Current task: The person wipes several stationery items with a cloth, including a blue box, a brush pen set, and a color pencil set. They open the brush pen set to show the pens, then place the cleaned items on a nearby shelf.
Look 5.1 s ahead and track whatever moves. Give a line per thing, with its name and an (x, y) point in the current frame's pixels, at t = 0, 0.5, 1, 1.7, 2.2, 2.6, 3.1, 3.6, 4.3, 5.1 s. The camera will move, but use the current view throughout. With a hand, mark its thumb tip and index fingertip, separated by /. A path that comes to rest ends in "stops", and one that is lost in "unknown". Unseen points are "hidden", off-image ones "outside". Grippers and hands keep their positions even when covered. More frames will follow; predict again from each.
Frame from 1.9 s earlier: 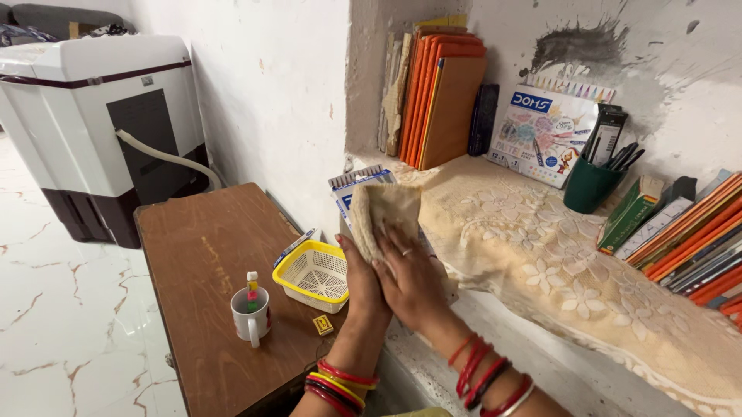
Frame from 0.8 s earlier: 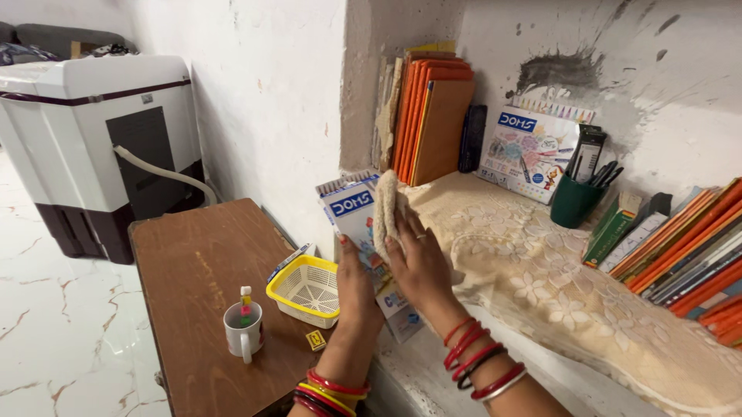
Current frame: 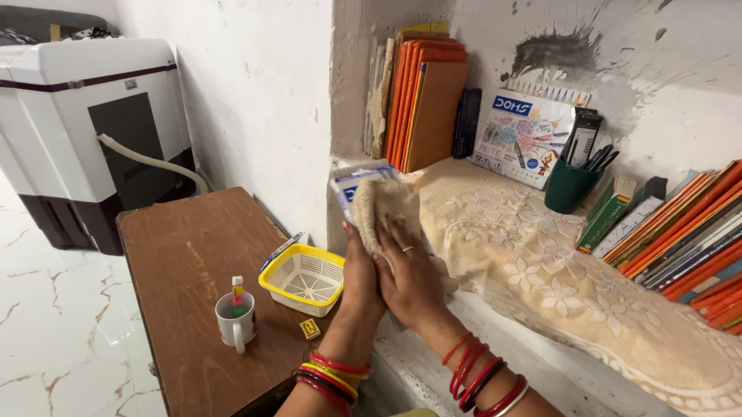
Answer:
tall DOMS colour pencil box: (380, 232) (386, 244) (389, 241) (376, 229) (380, 222) (387, 221) (389, 225) (410, 226) (412, 223) (407, 228)
beige wiping cloth: (387, 211) (412, 212) (410, 202) (409, 232) (374, 222) (361, 223) (436, 247) (401, 228) (416, 212) (444, 246)
left hand: (348, 224)/(379, 211) (353, 231)/(380, 221) (351, 225)/(380, 225) (428, 225)/(398, 191) (377, 226)/(346, 191) (357, 228)/(336, 199) (426, 252)/(406, 213) (391, 236)/(388, 200) (412, 238)/(409, 208) (449, 259)/(439, 223)
right hand: (376, 254)/(377, 218) (410, 238)/(419, 201) (404, 222)/(428, 185) (427, 236)/(398, 227) (423, 233)/(399, 222) (434, 243)/(396, 239) (441, 250)/(411, 231) (454, 246)/(406, 240) (456, 244)/(407, 234) (461, 247)/(421, 229)

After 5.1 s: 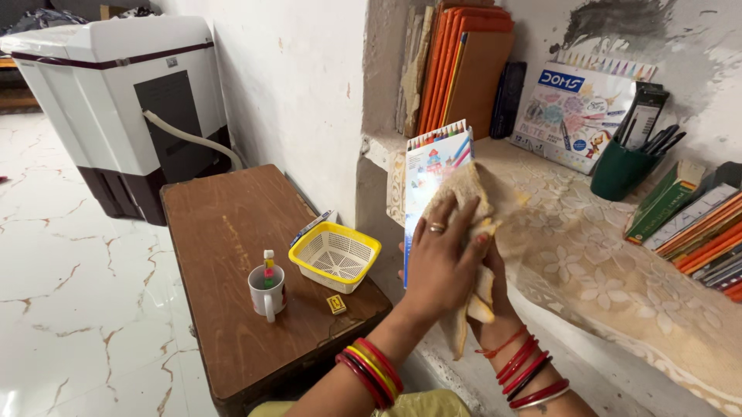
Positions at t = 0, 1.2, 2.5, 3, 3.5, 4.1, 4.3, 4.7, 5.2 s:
tall DOMS colour pencil box: (436, 206) (428, 206) (439, 203) (432, 210) (424, 207) (437, 213) (441, 222) (465, 212) (455, 214)
beige wiping cloth: (475, 226) (416, 208) (424, 209) (405, 191) (438, 181) (447, 174) (409, 154) (431, 214) (413, 239)
left hand: (481, 240)/(472, 201) (415, 223)/(401, 194) (426, 226)/(414, 194) (408, 191)/(393, 165) (433, 200)/(420, 167) (455, 189)/(435, 157) (413, 158)/(384, 145) (436, 210)/(419, 208) (385, 205)/(404, 209)
right hand: (494, 228)/(451, 208) (473, 222)/(424, 217) (484, 219)/(436, 211) (475, 229)/(426, 221) (472, 229)/(429, 220) (473, 230)/(437, 224) (472, 246)/(434, 236) (506, 233)/(463, 221) (490, 235)/(477, 219)

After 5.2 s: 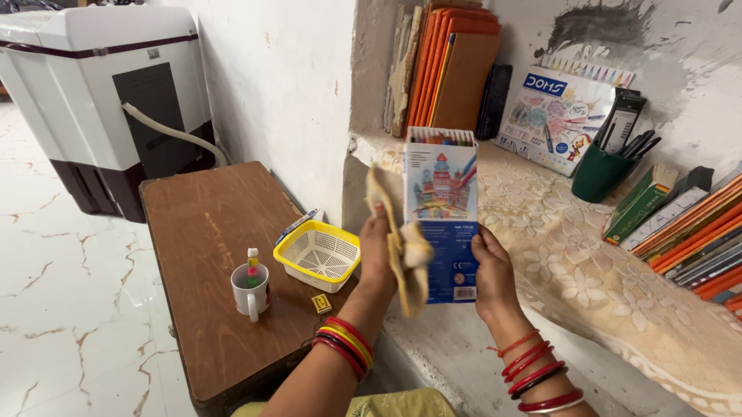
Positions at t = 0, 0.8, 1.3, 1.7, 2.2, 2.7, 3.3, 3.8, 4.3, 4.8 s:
tall DOMS colour pencil box: (443, 217) (453, 228) (452, 249) (451, 250) (451, 246) (445, 276) (449, 253) (479, 227) (489, 208) (476, 200)
beige wiping cloth: (401, 241) (477, 205) (407, 203) (396, 215) (414, 244) (421, 201) (400, 243) (428, 264) (410, 253) (429, 277)
left hand: (374, 206)/(393, 211) (480, 227)/(465, 191) (413, 173)/(413, 166) (357, 183)/(368, 175) (394, 202)/(423, 209) (422, 202)/(416, 196) (385, 203)/(402, 197) (443, 254)/(434, 249) (371, 226)/(395, 223) (405, 232)/(416, 231)
right hand: (477, 237)/(465, 222) (497, 227)/(461, 209) (481, 264)/(454, 244) (469, 252)/(459, 238) (471, 249)/(462, 238) (461, 273)/(453, 263) (467, 256)/(462, 248) (495, 229)/(491, 218) (495, 222)/(491, 211) (475, 223)/(472, 204)

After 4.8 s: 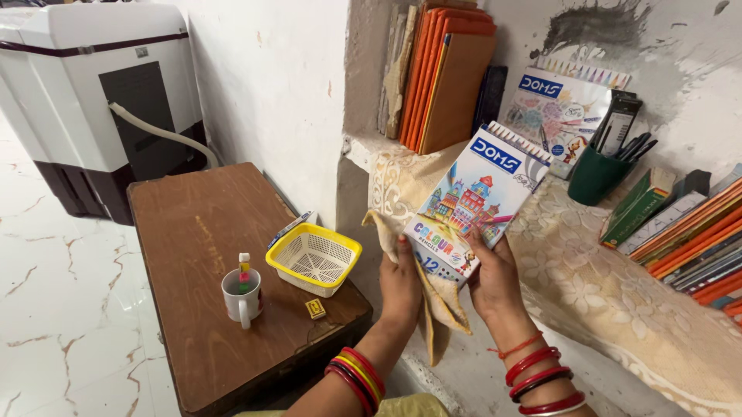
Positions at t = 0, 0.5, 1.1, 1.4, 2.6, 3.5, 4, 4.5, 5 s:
tall DOMS colour pencil box: (475, 205) (469, 213) (440, 225) (477, 209) (578, 124) (533, 107) (507, 119) (554, 102) (587, 83)
beige wiping cloth: (427, 284) (399, 210) (392, 174) (418, 218) (460, 144) (480, 200) (473, 168) stops
left hand: (402, 239)/(413, 236) (422, 237)/(415, 224) (407, 178)/(409, 184) (427, 228)/(419, 230) (466, 158)/(461, 150) (469, 157)/(473, 158) (472, 166)/(469, 163) (505, 161)/(492, 142) (518, 165)/(513, 143)
right hand: (474, 229)/(471, 209) (469, 235)/(468, 215) (469, 244)/(452, 227) (498, 228)/(488, 211) (569, 172)/(563, 170) (535, 160)/(527, 158) (507, 172)/(503, 169) (544, 164)/(549, 158) (596, 127)/(594, 134)

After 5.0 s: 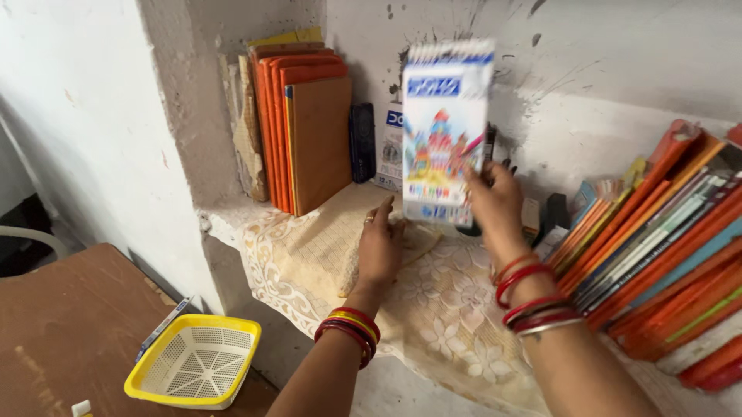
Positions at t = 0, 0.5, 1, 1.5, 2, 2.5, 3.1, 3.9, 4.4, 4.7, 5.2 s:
tall DOMS colour pencil box: (444, 136) (558, 97) (543, 118) (519, 156) (522, 161) (532, 166) (537, 167) (537, 167) (537, 167) (537, 167) hidden
beige wiping cloth: (336, 241) (336, 241) (336, 241) (336, 241) (336, 241) (336, 241) (336, 241) (336, 241) (350, 261) (371, 285) (223, 341)
left hand: (401, 223)/(391, 198) (461, 242)/(453, 203) (460, 245)/(447, 208) (461, 248)/(447, 211) (461, 250)/(444, 213) (461, 252)/(445, 214) (443, 231)/(439, 206) (417, 226)/(426, 200) (400, 255)/(381, 231) (371, 266)/(374, 247) (247, 324)/(240, 298)
right hand: (468, 171)/(468, 176) (576, 128)/(586, 133) (561, 148)/(568, 149) (535, 173)/(534, 176) (554, 154)/(549, 152) (552, 149)/(577, 136) (428, 210)/(432, 190) (431, 212)/(421, 206) (404, 235)/(406, 214) (382, 254)/(373, 233) (263, 315)/(244, 283)

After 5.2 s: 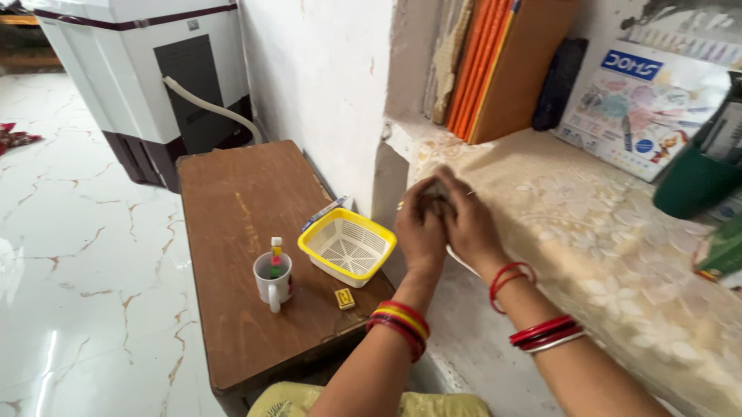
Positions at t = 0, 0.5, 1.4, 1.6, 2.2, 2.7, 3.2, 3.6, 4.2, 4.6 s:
beige wiping cloth: (434, 197) (340, 250) (348, 259) (343, 255) (345, 256) (350, 268) (358, 281) stops
small DOMS colour pencil box: (327, 213) (327, 213) (327, 213) (333, 206) (334, 208) (340, 193) (353, 249) (342, 239) (348, 240) (342, 238)
left hand: (429, 204)/(430, 182) (331, 247)/(331, 232) (334, 219)/(321, 203) (326, 218)/(321, 213) (323, 216)/(319, 217) (327, 193)/(326, 192) (337, 218)/(336, 218) (321, 222)/(313, 225) (320, 253)/(323, 248) (308, 248)/(297, 239)
right hand: (445, 202)/(440, 169) (345, 250)/(340, 229) (352, 249)/(355, 233) (349, 247)/(351, 235) (330, 272)/(335, 252) (347, 290)/(346, 272) (374, 259)/(380, 254) (371, 247)/(375, 247) (358, 244)/(353, 240) (374, 248)/(373, 249)

